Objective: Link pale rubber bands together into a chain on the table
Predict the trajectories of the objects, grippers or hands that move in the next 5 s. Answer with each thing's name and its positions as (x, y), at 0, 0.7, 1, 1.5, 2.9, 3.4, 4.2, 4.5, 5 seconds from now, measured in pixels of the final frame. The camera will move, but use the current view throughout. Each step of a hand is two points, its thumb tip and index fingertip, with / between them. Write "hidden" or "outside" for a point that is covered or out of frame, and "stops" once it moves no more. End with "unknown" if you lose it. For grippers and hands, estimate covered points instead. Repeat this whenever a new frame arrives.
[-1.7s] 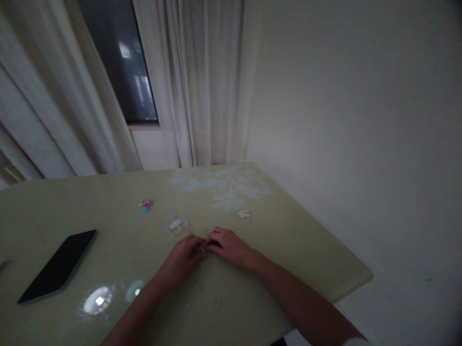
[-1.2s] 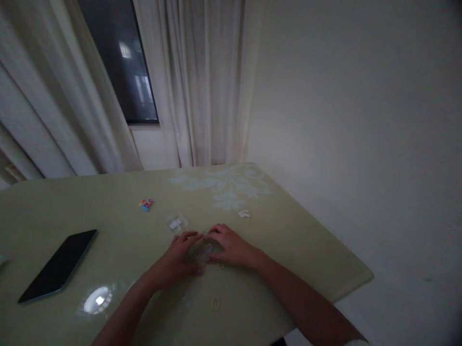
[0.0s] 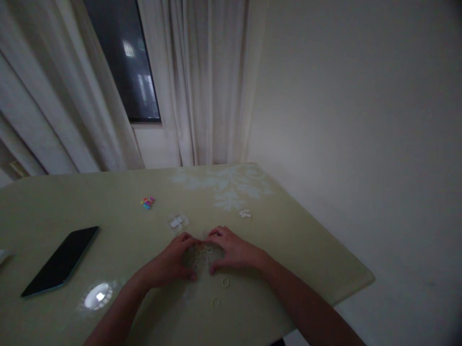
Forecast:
pile of pale rubber bands: (205, 255) (207, 251) (206, 251) (204, 251) (198, 264) (204, 266) (202, 262) (206, 257) (207, 260)
left hand: (193, 275)/(202, 247) (185, 274)/(196, 243) (198, 258)/(202, 257) (197, 272)/(202, 239) (170, 244)/(174, 247) (203, 270)/(200, 265) (191, 267)/(200, 254) (195, 248)/(201, 244) (202, 267)/(205, 251)
right hand: (210, 276)/(201, 243) (224, 268)/(213, 243) (212, 256)/(207, 252) (204, 262)/(200, 246) (201, 260)/(193, 258) (204, 280)/(202, 264) (208, 273)/(204, 258) (214, 246)/(209, 239) (207, 256)/(204, 252)

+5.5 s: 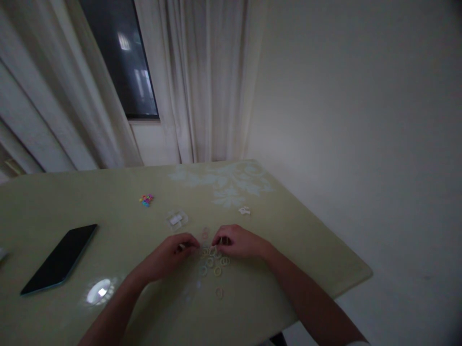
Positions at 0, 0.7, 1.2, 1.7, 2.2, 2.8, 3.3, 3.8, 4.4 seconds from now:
small clear plastic box with white label: (177, 220) (177, 220) (185, 224) (191, 231) (195, 229) stops
bunch of yellow rubber bands: hidden hidden hidden hidden hidden (193, 227) (195, 231) (195, 237) (194, 243)
left hand: (195, 251)/(198, 251) (189, 239)/(194, 235) (182, 232)/(185, 232) (190, 237)/(192, 237) (196, 246)/(198, 250) (193, 231)/(193, 231) (197, 232)/(194, 233) (200, 234)/(191, 236) (202, 237)/(192, 240)
right hand: (218, 252)/(212, 247) (215, 243)/(213, 242) (224, 253)/(224, 247) (226, 254)/(222, 251) (223, 251)/(221, 249) (217, 248)/(216, 247) (216, 246)/(215, 244) stops

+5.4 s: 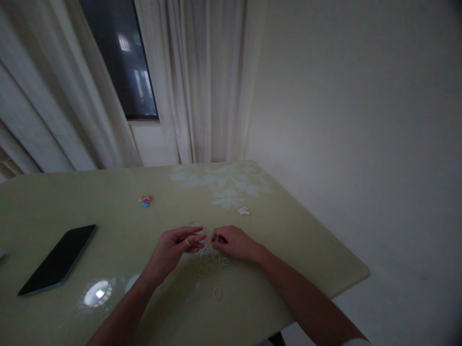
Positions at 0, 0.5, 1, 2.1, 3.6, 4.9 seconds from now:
bunch of yellow rubber bands: (188, 243) (194, 242) (205, 240) (195, 235) (206, 250) (191, 231)
left hand: (202, 236)/(202, 229) (202, 238)/(205, 231) (204, 240)/(207, 238) (198, 233)/(197, 233) (207, 247)/(208, 246) (193, 230)/(194, 228)
right hand: (214, 246)/(211, 244) (212, 246)/(211, 245) (206, 240)/(210, 234) (210, 268)/(208, 267) (209, 251)/(211, 248) (202, 252)/(202, 250)

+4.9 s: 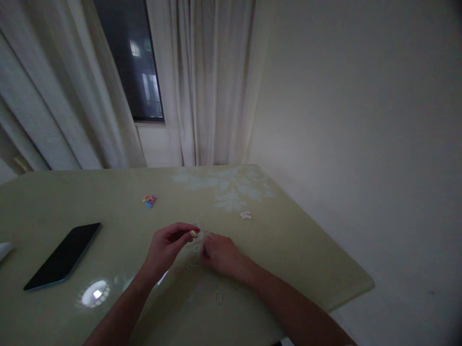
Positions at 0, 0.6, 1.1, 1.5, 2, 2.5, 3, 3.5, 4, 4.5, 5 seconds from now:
bunch of yellow rubber bands: (193, 234) (205, 245) (197, 236) (193, 231) (196, 234) (196, 235) (197, 237) (206, 254) (208, 252) (207, 249) (191, 230)
left hand: (195, 232)/(197, 230) (207, 244)/(205, 243) (200, 235)/(201, 236) (197, 231)/(196, 230) (198, 233)/(198, 231) (199, 235)/(197, 232) (200, 237)/(199, 235) (209, 252)/(208, 252) (211, 250)/(209, 249) (209, 248)/(210, 246) (194, 229)/(192, 226)
right hand: (202, 255)/(203, 253) (204, 244)/(207, 244) (218, 258)/(219, 254) (230, 268)/(228, 269) (232, 267)/(230, 265) (236, 257)/(232, 256) (229, 273)/(226, 268) (218, 248)/(218, 246) (211, 252)/(212, 249) (210, 248)/(209, 247) (210, 252)/(209, 249)

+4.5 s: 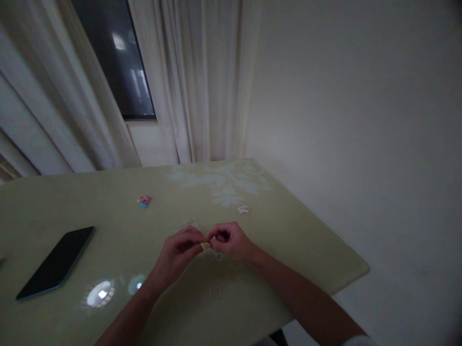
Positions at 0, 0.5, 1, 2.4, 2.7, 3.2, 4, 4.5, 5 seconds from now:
bunch of yellow rubber bands: (205, 246) (188, 228) (187, 227) (195, 235) (202, 244) (204, 243) (204, 235) stops
left hand: (206, 245)/(207, 243) (191, 227)/(189, 224) (190, 225)/(189, 223) (196, 234)/(197, 231) (203, 243)/(204, 241) (204, 243)/(206, 239) (205, 236)/(207, 230) (208, 235)/(209, 228) (208, 235)/(212, 227)
right hand: (208, 245)/(207, 243) (209, 248)/(208, 245) (216, 247)/(215, 245) (218, 262)/(217, 259) (210, 245)/(210, 243) (206, 240)/(207, 240) (204, 238)/(205, 236) stops

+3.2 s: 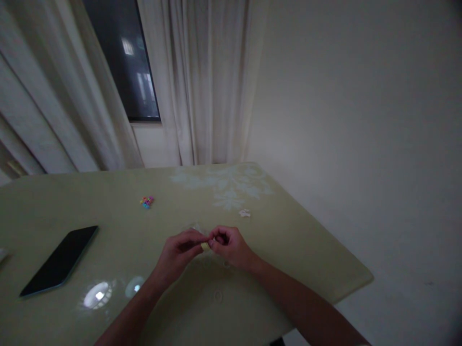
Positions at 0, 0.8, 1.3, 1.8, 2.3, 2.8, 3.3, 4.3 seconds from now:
bunch of yellow rubber bands: (205, 246) (205, 238) (205, 237) (208, 237) (213, 227) (215, 226) (212, 229) (209, 232)
left hand: (206, 246)/(208, 242) (206, 239)/(208, 233) (209, 238)/(211, 231) (210, 238)/(213, 230) (201, 236)/(206, 232) (196, 277)/(201, 278) (206, 245)/(204, 246) (193, 226)/(195, 219)
right hand: (207, 243)/(209, 243) (206, 240)/(206, 238) (205, 240)/(206, 238) (206, 238)/(208, 240) (212, 228)/(214, 230) (214, 229)/(216, 232) (210, 232)/(213, 236) (208, 234)/(210, 235)

